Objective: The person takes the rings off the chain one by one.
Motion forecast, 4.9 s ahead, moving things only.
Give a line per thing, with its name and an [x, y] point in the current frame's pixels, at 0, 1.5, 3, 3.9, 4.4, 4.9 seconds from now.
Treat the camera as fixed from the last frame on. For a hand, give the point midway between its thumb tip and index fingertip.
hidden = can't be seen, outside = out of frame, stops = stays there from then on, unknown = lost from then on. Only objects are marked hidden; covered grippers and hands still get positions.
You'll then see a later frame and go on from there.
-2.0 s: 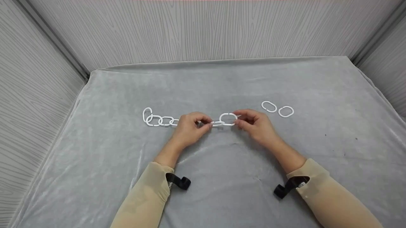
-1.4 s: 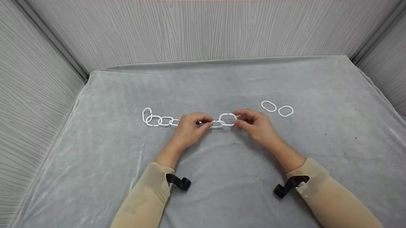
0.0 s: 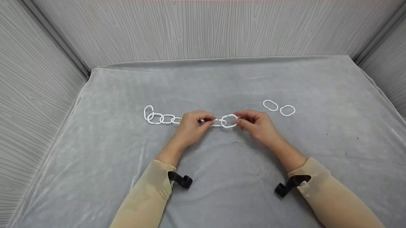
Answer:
right hand: [232, 116] [225, 115] [222, 113] [220, 113] [223, 113] [237, 108]

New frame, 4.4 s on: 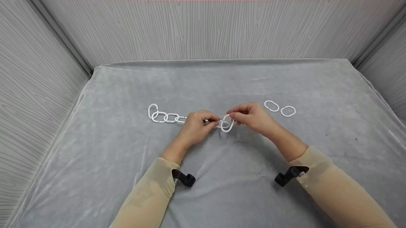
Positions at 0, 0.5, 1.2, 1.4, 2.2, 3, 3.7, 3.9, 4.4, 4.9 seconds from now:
white oval plastic ring: [228, 123] [240, 117] [267, 107] [274, 105] [295, 103] [309, 104] [308, 107] stops
right hand: [227, 112] [241, 107] [269, 98] [276, 98] [297, 95] [310, 97] [309, 100] [309, 101] [310, 102] [313, 100]

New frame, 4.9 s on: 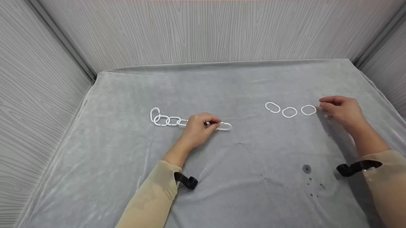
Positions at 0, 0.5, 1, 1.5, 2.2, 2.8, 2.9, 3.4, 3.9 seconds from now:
right hand: [315, 100] [301, 95] [266, 97] [241, 105] [229, 115] [227, 117] stops

